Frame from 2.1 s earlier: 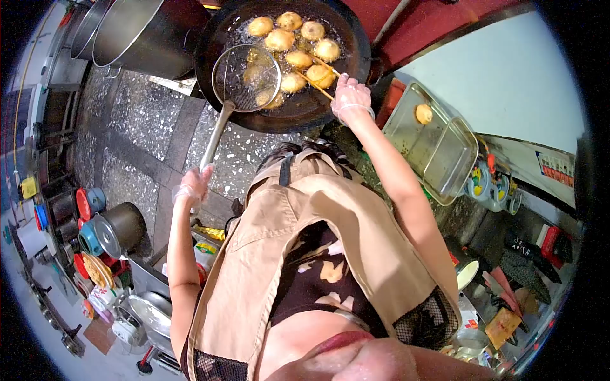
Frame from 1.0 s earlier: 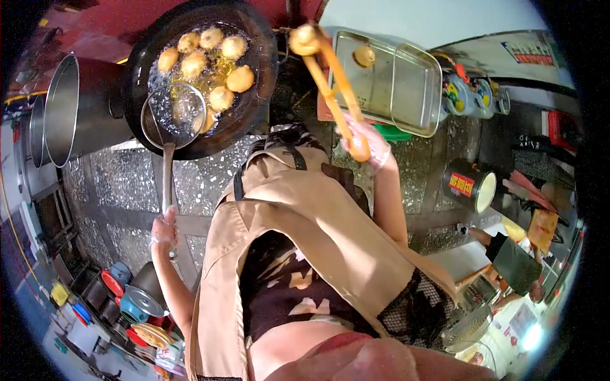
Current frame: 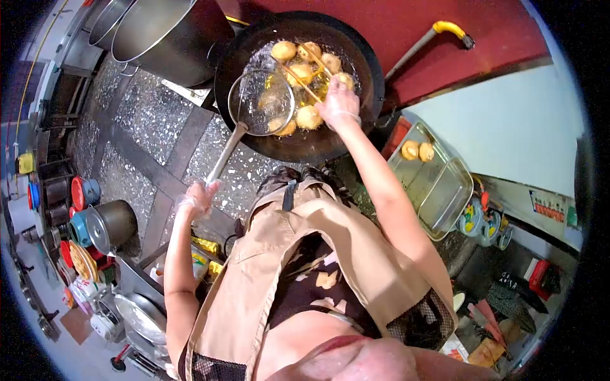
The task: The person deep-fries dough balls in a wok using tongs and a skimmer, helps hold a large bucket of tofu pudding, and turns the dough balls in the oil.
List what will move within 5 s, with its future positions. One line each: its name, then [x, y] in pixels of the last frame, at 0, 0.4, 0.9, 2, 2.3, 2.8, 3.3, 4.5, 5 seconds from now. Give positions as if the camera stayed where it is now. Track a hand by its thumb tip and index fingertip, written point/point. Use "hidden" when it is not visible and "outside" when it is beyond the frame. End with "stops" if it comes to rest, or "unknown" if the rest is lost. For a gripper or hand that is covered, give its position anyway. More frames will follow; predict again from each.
wire mesh skimmer with metal handle: [243, 125] [242, 124] [242, 124] [243, 123] [244, 103] [269, 49] [265, 58] [298, 46] [282, 42]
orange bamboo tongs: [311, 75] [299, 66] [317, 102] [311, 134] [312, 128] [310, 79] [336, 81] [336, 93] [354, 99]
golden fried dough ball with a hole: hidden [295, 73] [279, 62] [279, 97] [282, 89] [301, 31] [321, 33] [329, 44] [348, 41]
left hand: [219, 183]/[207, 195] [218, 182]/[207, 195] [219, 182]/[215, 192] [224, 188]/[220, 189] [235, 177]/[230, 182] [265, 141]/[253, 136] [279, 127]/[276, 134] [276, 141]/[264, 131] [270, 137]/[265, 141]
right hand: [323, 104]/[341, 77] [305, 89]/[321, 78] [327, 116]/[322, 118] [321, 151]/[319, 154] [319, 148]/[318, 149] [303, 100]/[304, 98] [333, 97]/[330, 100] [338, 103]/[329, 104] [356, 119]/[344, 116]

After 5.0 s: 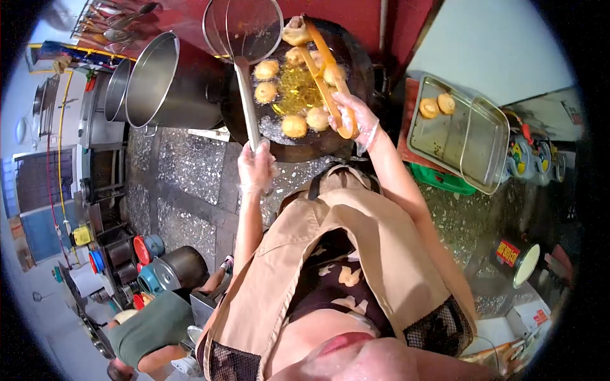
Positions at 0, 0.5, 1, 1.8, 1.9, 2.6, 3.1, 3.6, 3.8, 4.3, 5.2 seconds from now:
wire mesh skimmer with metal handle: [241, 61] [313, 84] [306, 86] [301, 96] [301, 97] [296, 96] [299, 92] [305, 89] [308, 87] [311, 82] [293, 99]
orange bamboo tongs: [330, 78] [355, 100] [355, 111] [358, 100] [359, 101] [361, 90] [352, 89] [364, 87] [367, 85] [371, 82] [375, 93]
golden fried dough ball with a hole: [295, 31] [328, 50] [321, 58] [314, 69] [314, 71] [310, 70] [314, 66] [321, 63] [325, 62] [326, 58] [321, 77]
left hand: [267, 142]/[265, 147] [305, 160]/[302, 165] [308, 160]/[305, 165] [305, 170]/[303, 168] [304, 171]/[302, 170] [303, 170]/[302, 169] [303, 169]/[302, 168] [305, 165]/[304, 163] [306, 165]/[305, 163] [309, 159]/[307, 157] [264, 180]/[264, 176]
right hand: [339, 95]/[329, 98] [365, 114]/[356, 116] [379, 118]/[351, 136] [384, 120]/[366, 127] [383, 118]/[367, 126] [389, 103]/[375, 117] [374, 99]/[369, 110] [386, 98]/[382, 107] [388, 93]/[382, 102] [385, 116]/[387, 108] [411, 115]/[404, 87]

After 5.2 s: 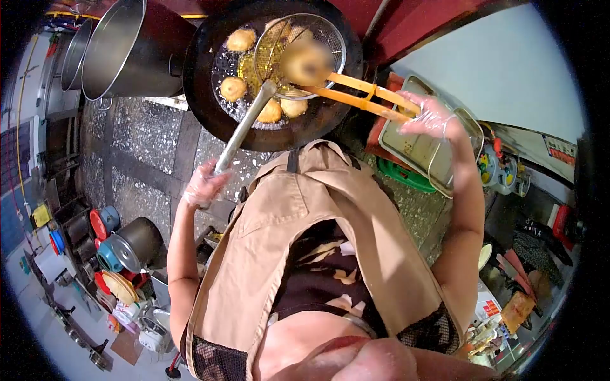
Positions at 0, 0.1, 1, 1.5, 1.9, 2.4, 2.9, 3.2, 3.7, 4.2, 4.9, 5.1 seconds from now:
orange bamboo tongs: [367, 97] [366, 98] [349, 115] [334, 112] [332, 115] [336, 113] [337, 113] [336, 113] [340, 116] [359, 112] [346, 106] [343, 108]
golden fried dough ball with a hole: [307, 65] [305, 67] [297, 72] [295, 68] [294, 69] [295, 66] [296, 65] [295, 65] [294, 63] [296, 66] stops
left hand: [231, 176]/[230, 169] [228, 178]/[228, 173] [248, 181]/[246, 178] [261, 175]/[260, 172] [263, 179]/[262, 175] [264, 180]/[264, 174] [265, 179]/[264, 175] [265, 179]/[264, 175] [263, 179]/[263, 173] [256, 180]/[256, 175] stops
right hand: [402, 132]/[399, 96] [407, 129]/[398, 96] [360, 150]/[368, 127] [340, 147]/[356, 123] [334, 150]/[354, 126] [340, 151]/[367, 127] [340, 152]/[363, 128] [342, 149]/[362, 125] [345, 152]/[366, 129] [365, 153]/[391, 126] [355, 140]/[373, 113] [350, 142]/[368, 116]

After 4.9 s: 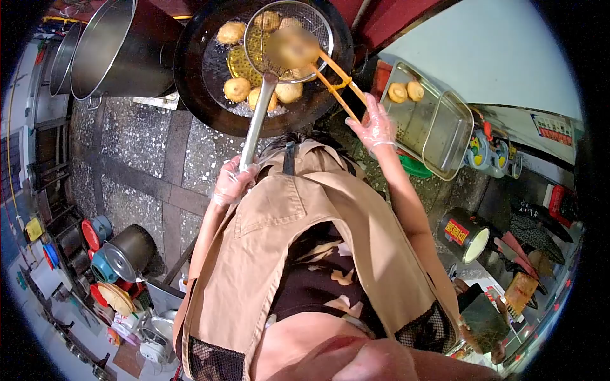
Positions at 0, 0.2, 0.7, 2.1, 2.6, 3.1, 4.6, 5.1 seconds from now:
wire mesh skimmer with metal handle: [271, 77] [273, 76] [270, 72] [274, 81] [295, 81] [337, 92] [433, 186] [415, 151]
orange bamboo tongs: [340, 88] [337, 91] [335, 86] [337, 89] [357, 103] [378, 129] [412, 182] [408, 161]
golden fried dough ball with a hole: [293, 48] [294, 47] [297, 45] [295, 51] [320, 56] [369, 78] [426, 157] [413, 136]
left hand: [257, 168]/[257, 163] [257, 168]/[257, 162] [260, 166]/[260, 159] [264, 171]/[263, 164] [265, 171]/[266, 162] [266, 172]/[269, 164] [353, 221]/[351, 213] [345, 184]/[348, 180]
right hand: [351, 120]/[367, 93] [346, 123]/[363, 97] [345, 123]/[366, 97] [352, 128]/[367, 102] [369, 145]/[388, 118] [376, 171]/[404, 154] [398, 211]/[418, 202] [398, 188]/[413, 181]

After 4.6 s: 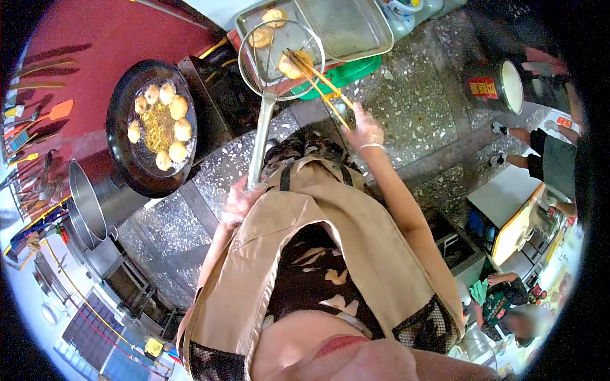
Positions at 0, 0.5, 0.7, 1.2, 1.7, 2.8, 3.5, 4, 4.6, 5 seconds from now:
wire mesh skimmer with metal handle: [270, 94] [263, 77] [264, 71] [266, 68] [270, 63] [451, 24] [451, 24] [451, 24] hidden hidden
orange bamboo tongs: [326, 92] [314, 77] [313, 73] [309, 61] [338, 23] [453, 22] hidden hidden hidden hidden
golden fried dough ball with a hole: [295, 64] [287, 56] [289, 53] [290, 51] [292, 49] hidden hidden hidden hidden hidden
left hand: [263, 187]/[263, 181] [259, 157]/[263, 150] [259, 148]/[263, 138] [260, 137]/[257, 132] [253, 125]/[242, 111] [483, 85]/[481, 80] [523, 131]/[522, 125] [527, 155]/[527, 150] [526, 169]/[525, 164] [514, 202]/[513, 199]
right hand: [344, 129]/[357, 102] [333, 107]/[342, 87] [331, 103]/[340, 81] [319, 99]/[340, 75] [327, 45]/[357, 35] [520, 134]/[514, 125] [529, 164]/[526, 161] [528, 177]/[527, 178] [515, 188]/[512, 187] [504, 204]/[501, 205]

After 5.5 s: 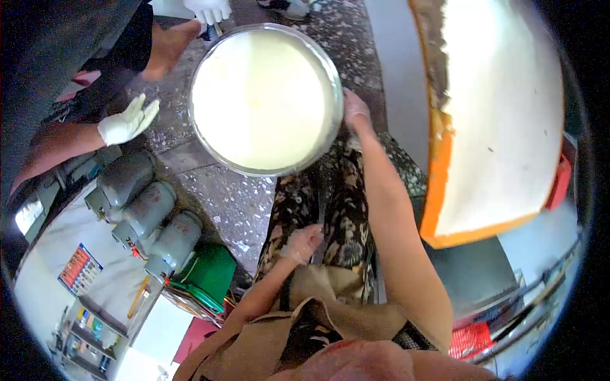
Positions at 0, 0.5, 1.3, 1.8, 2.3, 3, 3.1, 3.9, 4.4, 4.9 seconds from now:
large metal bucket of tofu pudding: [265, 100] [266, 99] [274, 112] [286, 130] [291, 135] [274, 126] [267, 128] [127, 250] hidden hidden
left hand: [321, 236]/[320, 225] [333, 148]/[339, 149] [333, 161]/[340, 161] [319, 186]/[326, 185] [321, 189]/[328, 189] [294, 188]/[302, 187] [288, 196]/[296, 194] [241, 339]/[255, 338] outside outside/[439, 379]
right hand: [342, 99]/[344, 95] [343, 103]/[342, 113] [350, 133]/[339, 134] [346, 171]/[342, 166] [350, 180]/[341, 179] [316, 175]/[306, 171] unknown

